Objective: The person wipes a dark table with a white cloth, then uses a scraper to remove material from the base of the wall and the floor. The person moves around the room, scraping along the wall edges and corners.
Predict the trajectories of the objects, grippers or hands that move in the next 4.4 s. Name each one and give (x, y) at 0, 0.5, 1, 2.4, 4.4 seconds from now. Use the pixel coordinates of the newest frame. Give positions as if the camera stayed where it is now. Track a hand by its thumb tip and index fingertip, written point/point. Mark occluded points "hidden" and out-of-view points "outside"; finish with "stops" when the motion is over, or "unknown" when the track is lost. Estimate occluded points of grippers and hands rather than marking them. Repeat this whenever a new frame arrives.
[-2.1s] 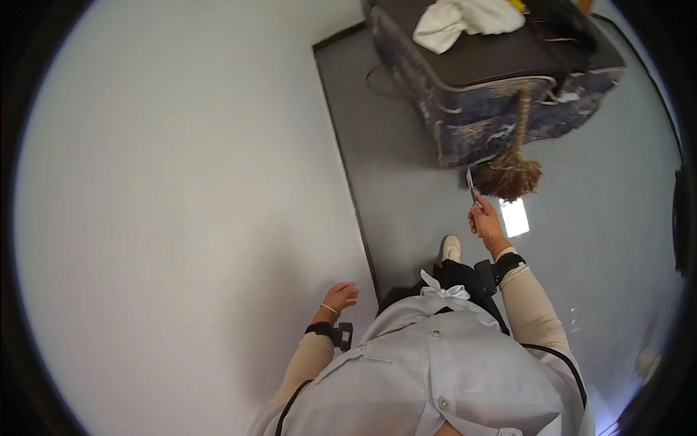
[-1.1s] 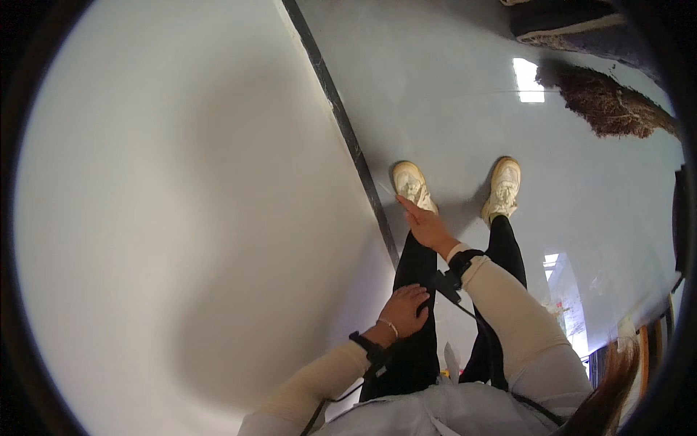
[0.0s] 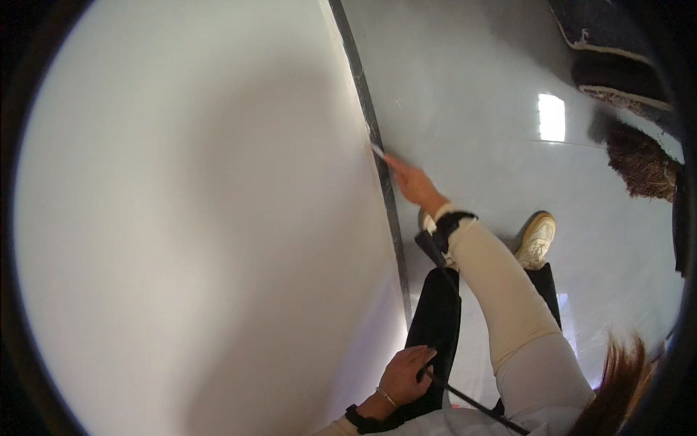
metal scraper with wooden handle: (388, 160) (383, 150) (376, 109) (485, 146) (377, 74)
left hand: (429, 367)/(433, 351) (431, 365)/(434, 348) (431, 362)/(432, 345) (469, 320)/(471, 297) (371, 50)/(402, 31)
right hand: (393, 167)/(384, 150) (393, 165)/(383, 146) (386, 129)/(374, 110) (485, 154)/(471, 123) (382, 80)/(375, 70)

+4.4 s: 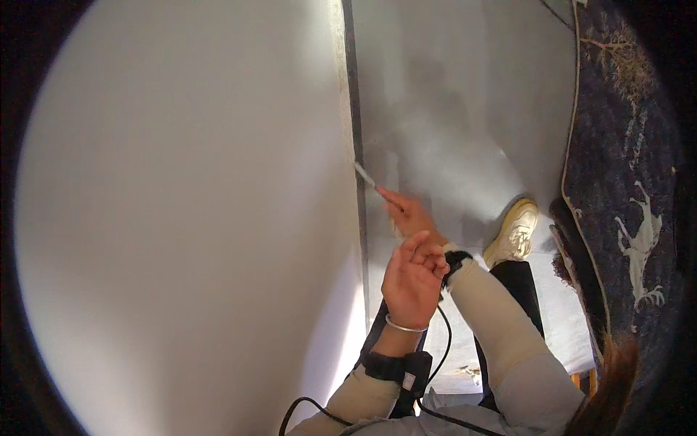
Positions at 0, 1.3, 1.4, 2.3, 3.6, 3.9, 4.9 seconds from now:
metal scraper with wooden handle: (380, 192) (382, 128) (380, 124) (377, 38) (448, 128) (509, 167) (408, 34)
left hand: (393, 250)/(424, 234) (380, 240)/(412, 220) (380, 240)/(414, 220) (343, 225)/(378, 198) (417, 214)/(441, 197) (464, 254)/(487, 243) (484, 266)/(474, 218)
right hand: (384, 202)/(379, 184) (384, 141)/(378, 123) (381, 131)/(375, 112) (377, 52)/(372, 39) (450, 141)/(441, 122) (497, 175)/(489, 146) (419, 49)/(403, 31)

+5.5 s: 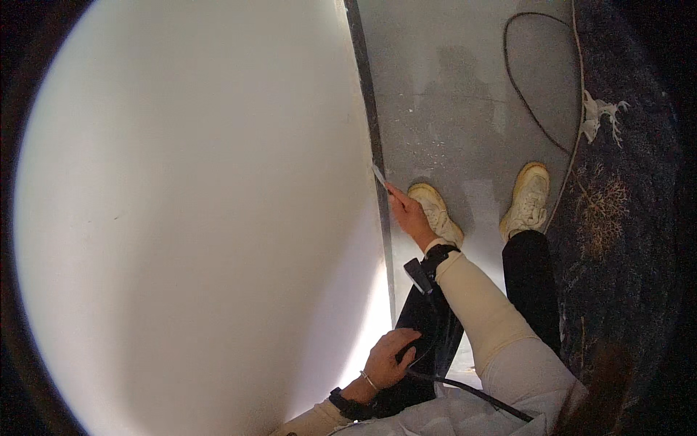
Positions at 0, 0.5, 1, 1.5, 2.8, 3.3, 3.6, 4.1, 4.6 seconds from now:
metal scraper with wooden handle: (389, 189) (389, 160) (391, 163) (385, 102) (388, 78) (383, 24) (428, 104) (469, 77) outside
left hand: (412, 348)/(417, 334) (409, 348)/(415, 333) (411, 341)/(415, 326) (411, 339)/(413, 324) (412, 339)/(413, 323) (406, 331)/(408, 316) (417, 328)/(420, 315) (445, 347)/(444, 320) (481, 260)/(484, 237)
right hand: (391, 199)/(387, 188) (396, 172)/(391, 159) (398, 165)/(391, 151) (392, 119)/(385, 107) (390, 83)/(385, 79) (381, 26)/(379, 24) (429, 111)/(423, 97) (476, 98)/(459, 65) outside/(413, 0)

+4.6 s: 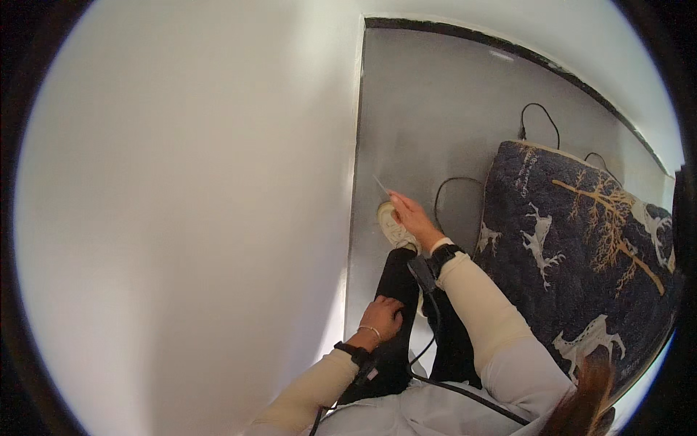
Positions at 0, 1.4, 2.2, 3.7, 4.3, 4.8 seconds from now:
metal scraper with wooden handle: (389, 195) (362, 192) (362, 165) (414, 131) (356, 110) (363, 83)
left hand: (399, 314)/(400, 306) (389, 308)/(391, 295) (388, 299)/(391, 291) (433, 115)/(443, 117) (308, 40)/(324, 32) (313, 37)/(329, 24)
right hand: (394, 198)/(386, 195) (363, 194)/(361, 191) (364, 167)/(363, 163) (417, 140)/(412, 128) (358, 119)/(355, 111) (367, 88)/(362, 85)

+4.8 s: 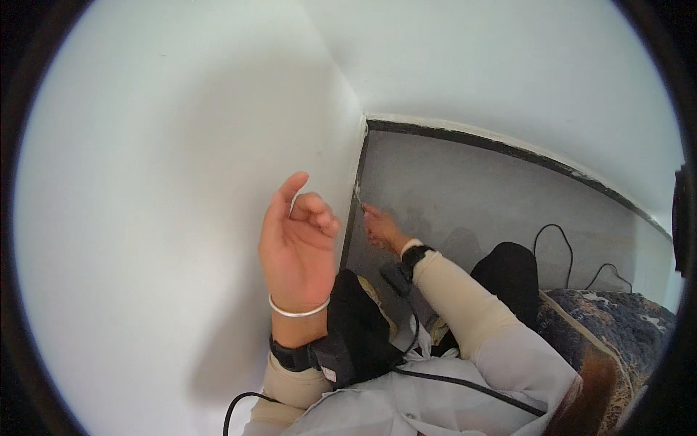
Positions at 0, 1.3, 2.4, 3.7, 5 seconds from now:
metal scraper with wooden handle: (363, 206) (370, 196) (372, 194) (371, 207) (371, 207)
left hand: (275, 196)/(299, 175) (222, 268)/(241, 229) (225, 270)/(247, 229) (219, 276)/(244, 236) (217, 273)/(241, 233)
right hand: (366, 215)/(361, 207) (370, 198)/(369, 192) (374, 193)/(371, 188) (372, 205)/(367, 204) (372, 204)/(368, 202)

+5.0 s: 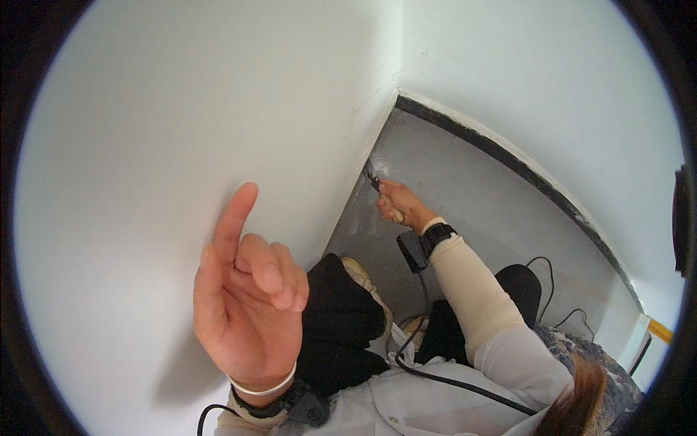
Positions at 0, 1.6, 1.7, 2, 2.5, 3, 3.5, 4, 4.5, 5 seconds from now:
metal scraper with wooden handle: (378, 187) (398, 138) (393, 144) (400, 137) (387, 163) (381, 171) (387, 165) (400, 137) (396, 138) (403, 132)
left hand: (202, 241)/(247, 186) (197, 258)/(244, 200) (194, 260)/(242, 201) (198, 258)/(246, 198) (191, 259)/(234, 198) (192, 253)/(235, 191) (203, 240)/(247, 182) (207, 227)/(250, 175) (207, 229)/(250, 175) (211, 229)/(255, 174)
right hand: (381, 185)/(376, 181) (397, 145)/(396, 136) (393, 149)/(392, 139) (397, 145)/(395, 135) (385, 176)/(383, 163) (382, 173)/(381, 161) (388, 171)/(385, 159) (401, 144)/(396, 135) (398, 141)/(396, 131) (401, 135)/(400, 126)

